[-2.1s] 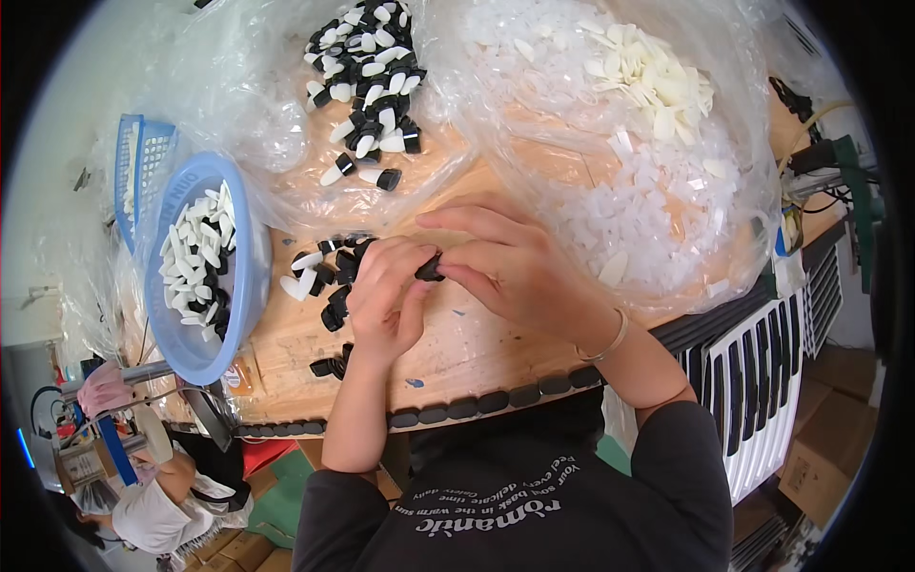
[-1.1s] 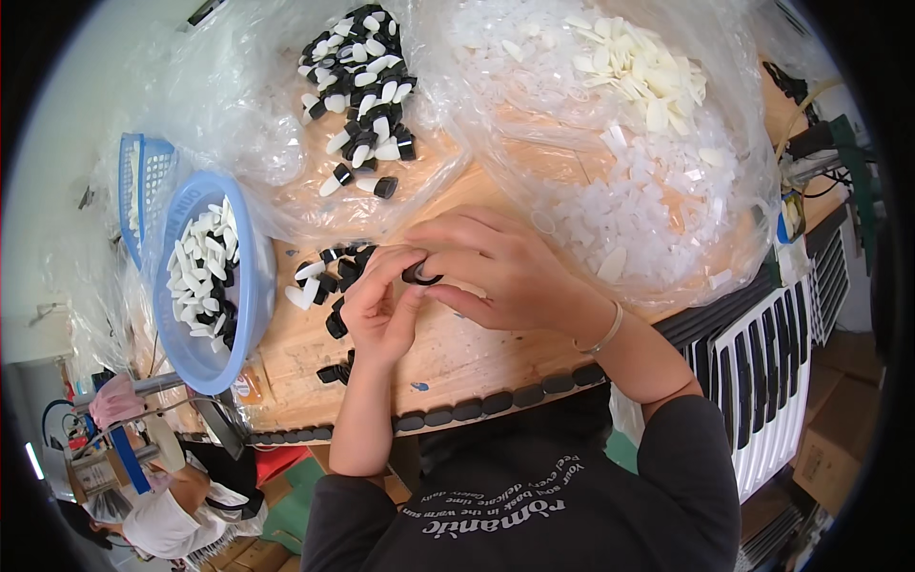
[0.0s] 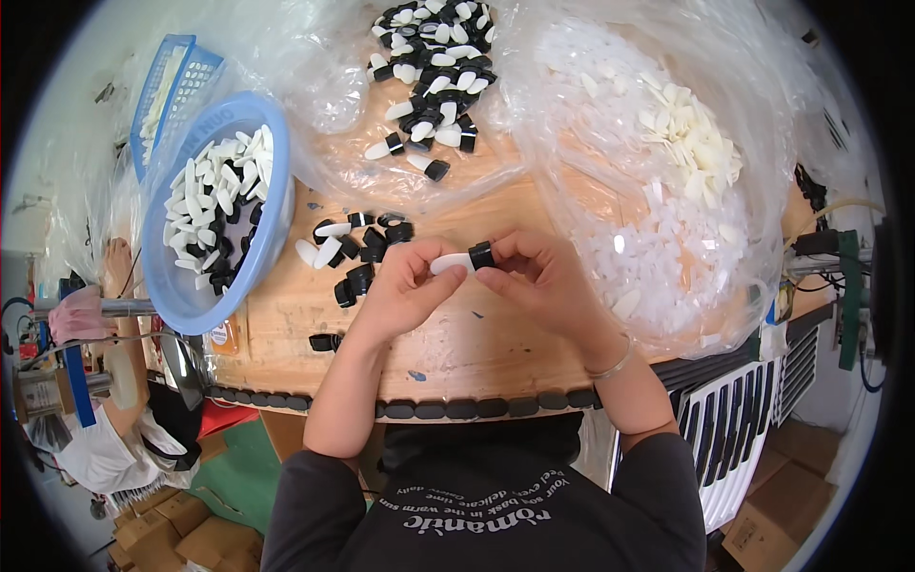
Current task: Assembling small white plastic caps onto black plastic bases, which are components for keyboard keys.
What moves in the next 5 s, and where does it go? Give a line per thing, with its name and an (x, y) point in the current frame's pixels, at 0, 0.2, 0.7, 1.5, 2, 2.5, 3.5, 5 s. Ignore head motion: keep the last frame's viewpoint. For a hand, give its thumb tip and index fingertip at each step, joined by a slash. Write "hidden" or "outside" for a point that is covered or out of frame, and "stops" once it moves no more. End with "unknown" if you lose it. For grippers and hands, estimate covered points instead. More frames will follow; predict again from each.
black oval plastic base: (482, 256) (475, 259) (489, 249) (413, 245) (446, 267) (458, 270) (460, 277) (422, 241)
white tapered plastic cap: (450, 263) (451, 261) (488, 247) (412, 243) (444, 265) (455, 269) hidden (421, 239)
small translucent plastic strip: hidden hidden hidden hidden (643, 182) (476, 265) hidden hidden
left hand: (462, 271)/(462, 271) (461, 264)/(462, 256) (476, 272)/(475, 231) (434, 265)/(406, 215) (467, 288)/(441, 230) (473, 280)/(449, 239) (480, 283)/(462, 243) (445, 257)/(419, 207)
right hand: (482, 278)/(482, 265) (479, 271)/(484, 257) (490, 260)/(504, 251) (641, 185)/(644, 183) (638, 181)/(638, 171) (490, 273)/(505, 272) (465, 281)/(455, 263) (594, 114)/(593, 111)

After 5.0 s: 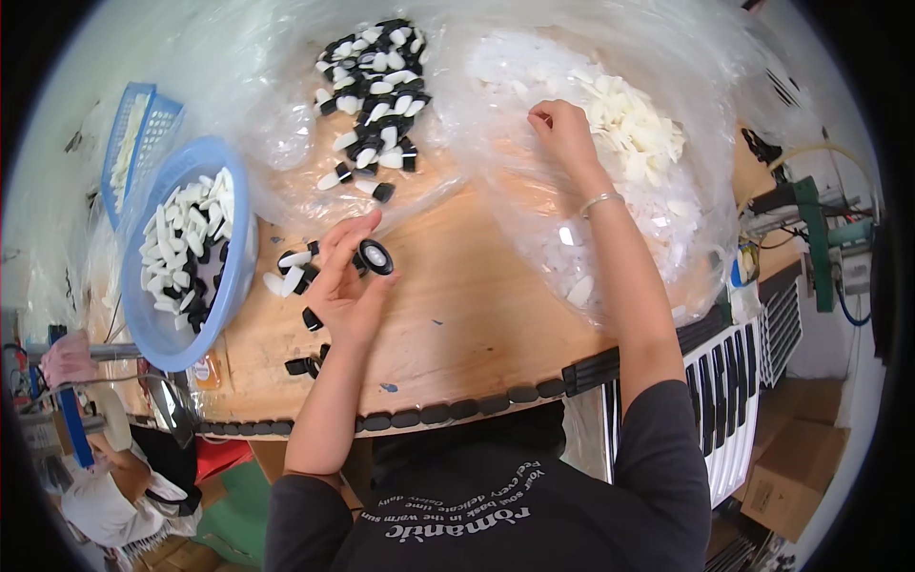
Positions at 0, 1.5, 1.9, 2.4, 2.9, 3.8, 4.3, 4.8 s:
black oval plastic base: (376, 257) (440, 292) (431, 261) (448, 247) (454, 255) hidden hidden hidden
white tapered plastic cap: (375, 256) hidden (413, 280) (422, 256) (422, 259) hidden hidden hidden
black oval plastic base: hidden hidden hidden hidden hidden hidden (381, 259) (416, 269)
left hand: (400, 270)/(370, 227) (448, 302)/(438, 262) (438, 279)/(424, 235) (401, 255)/(403, 255) (411, 275)/(411, 256) (342, 256)/(333, 251) (383, 278)/(382, 268) (417, 283)/(418, 268)
right hand: (533, 118)/(532, 114) (437, 288)/(440, 267) (434, 270)/(423, 249) (445, 264)/(438, 241) (457, 253)/(448, 254) (382, 244)/(381, 233) (605, 172)/(612, 170) (560, 127)/(565, 127)

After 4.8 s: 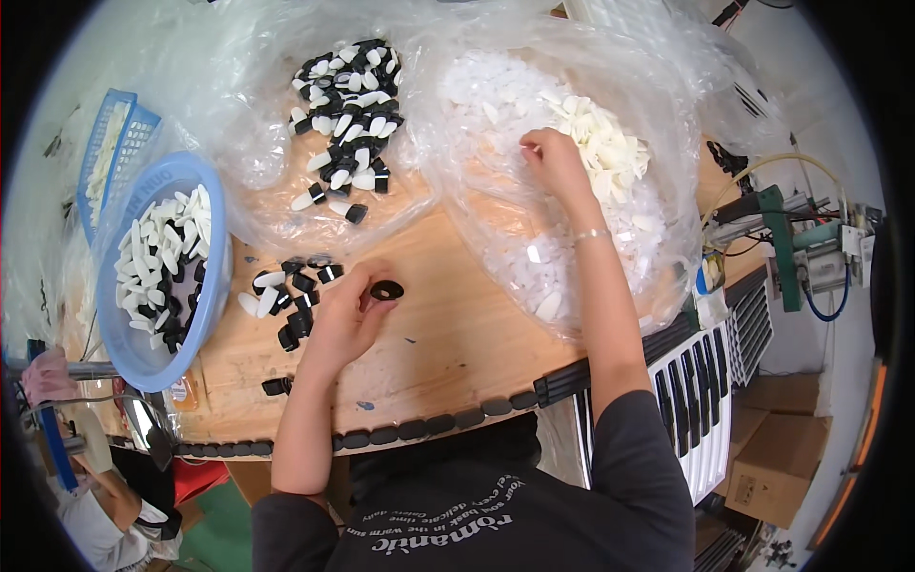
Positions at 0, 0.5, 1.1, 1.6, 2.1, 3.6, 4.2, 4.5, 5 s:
black oval plastic base: (386, 290) (391, 286) (397, 277) (392, 284) (402, 268) (402, 279) (397, 292) stops
white tapered plastic cap: hidden hidden (527, 169) (412, 281) (423, 259) (407, 278) (399, 291) stops
left hand: (387, 304)/(388, 290) (383, 299)/(386, 261) (395, 294)/(391, 260) (396, 302)/(389, 272) (392, 287)/(388, 271) (391, 294)/(391, 283) (390, 298)/(386, 283) (385, 298)/(388, 285) (391, 297)/(393, 285)
right hand: (523, 149)/(529, 148) (581, 154)/(586, 150) (533, 173)/(530, 164) (413, 293)/(404, 277) (417, 269)/(398, 261) (408, 293)/(413, 279) (408, 301)/(402, 291) stops

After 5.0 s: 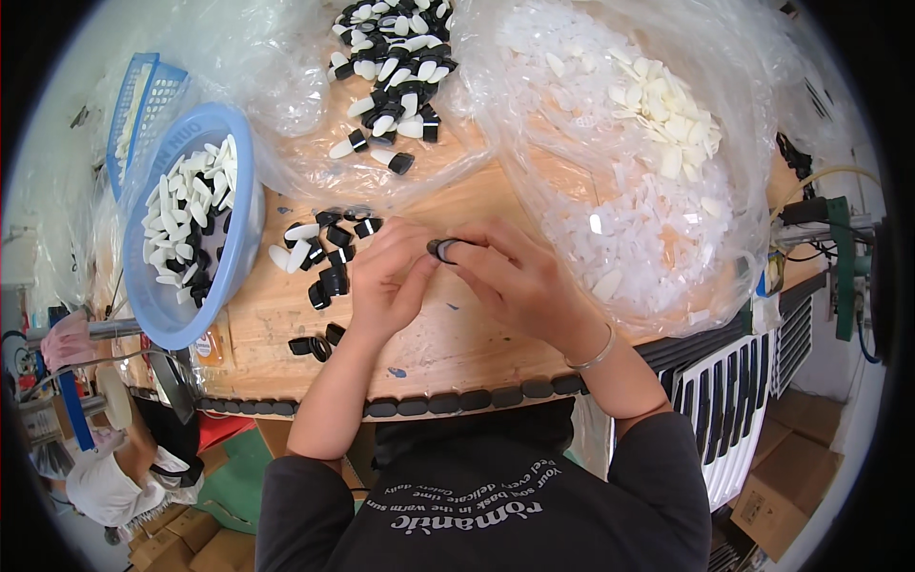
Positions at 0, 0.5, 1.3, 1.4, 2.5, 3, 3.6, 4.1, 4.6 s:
black oval plastic base: (443, 250) (458, 240) (443, 251) (443, 251) (426, 238) (432, 241) (452, 244) (476, 265) (470, 261)
white tapered plastic cap: (445, 250) (456, 238) (442, 248) (442, 248) (426, 236) (432, 241) (453, 242) (462, 251) (470, 260)
left hand: (437, 257)/(440, 245) (451, 253)/(438, 216) (446, 257)/(432, 216) (447, 258)/(431, 216) (437, 254)/(423, 210) (441, 258)/(428, 213) (455, 258)/(450, 223) (472, 280)/(478, 243) (476, 276)/(466, 237)
right hand: (462, 263)/(451, 250) (455, 255)/(468, 238) (441, 275)/(452, 255) (440, 276)/(450, 256) (580, 210)/(594, 206) (590, 215)/(591, 203) (485, 251)/(488, 248) (488, 261)/(491, 259) (469, 273)/(467, 249)

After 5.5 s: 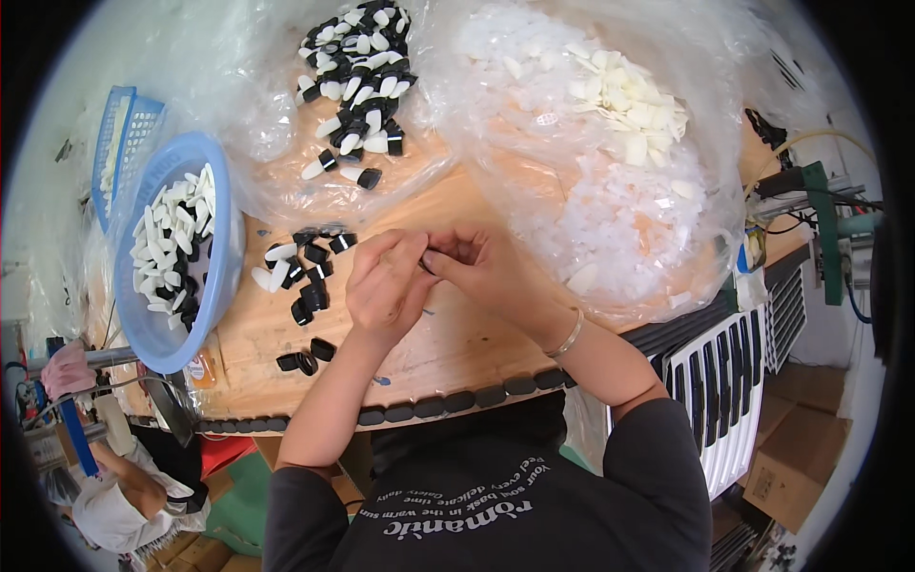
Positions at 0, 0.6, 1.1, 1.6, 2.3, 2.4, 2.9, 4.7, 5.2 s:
black oval plastic base: (429, 260) (391, 241) (402, 242) (391, 245) (392, 243) (407, 250) (415, 255) hidden hidden
white tapered plastic cap: (408, 249) (391, 240) (402, 242) hidden hidden hidden hidden hidden hidden
white tapered plastic cap: (280, 252) (280, 252) (280, 252) (280, 252) (280, 252) (280, 252) (280, 252) (335, 277) (405, 242)
black oval plastic base: hidden hidden hidden hidden hidden hidden hidden (349, 285) (368, 272)
small translucent plastic strip: hidden hidden (565, 130) (392, 240) hidden hidden hidden hidden hidden
left hand: (434, 268)/(424, 232) (401, 261)/(381, 216) (410, 264)/(391, 217) (411, 258)/(387, 225) (402, 253)/(378, 220) (413, 258)/(392, 222) (424, 271)/(405, 234) (321, 288)/(324, 276) (324, 257)/(303, 262)
right hand: (424, 256)/(414, 246) (551, 129)/(537, 116) (550, 133)/(553, 122) (405, 255)/(404, 239) (407, 255)/(392, 231) (413, 244)/(398, 228) (415, 252)/(404, 252) (345, 253)/(343, 246) (399, 248)/(393, 229)

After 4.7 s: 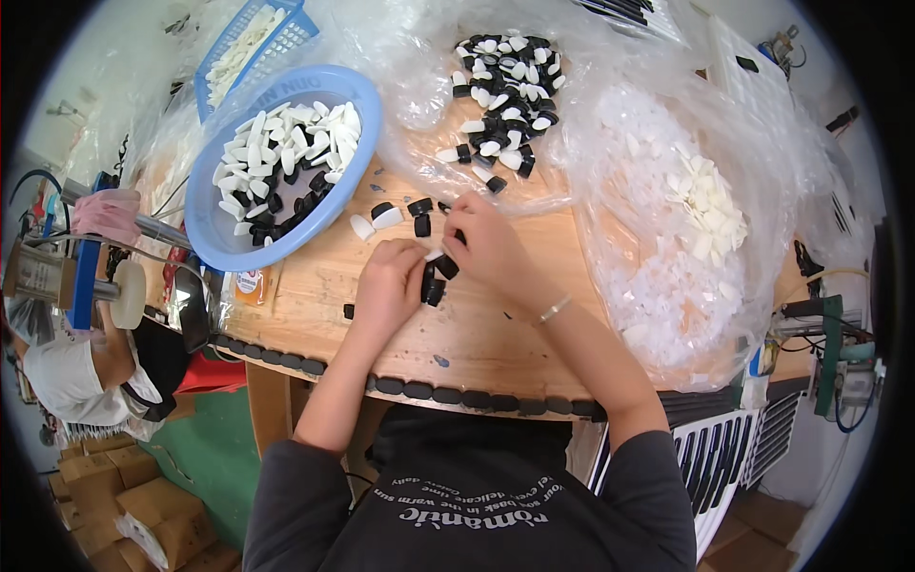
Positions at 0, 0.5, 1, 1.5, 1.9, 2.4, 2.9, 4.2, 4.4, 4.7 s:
white tapered plastic cap: (433, 255) (507, 249) (511, 242) (544, 229) (536, 248) (543, 248) (539, 256) (525, 249) stops
black oval plastic base: hidden (418, 225) (502, 229) (506, 226) (519, 241) (530, 240) (523, 245) (528, 248) stops
black oval plastic base: (446, 266) (468, 262) hidden hidden hidden hidden hidden hidden hidden hidden
left hand: (417, 258)/(425, 250) (425, 234)/(405, 230) (493, 239)/(501, 217) (499, 233)/(502, 207) (515, 255)/(509, 219) (510, 256)/(510, 234) (502, 245)/(506, 246) (511, 253)/(512, 246) (509, 250)/(512, 242) (513, 260)/(516, 241)
right hand: (448, 238)/(450, 232) (504, 252)/(504, 235) (518, 247)/(516, 237) (546, 238)/(550, 227) (530, 253)/(533, 239) (533, 254)/(523, 236) (527, 259)/(522, 240) (532, 264)/(548, 249) stops

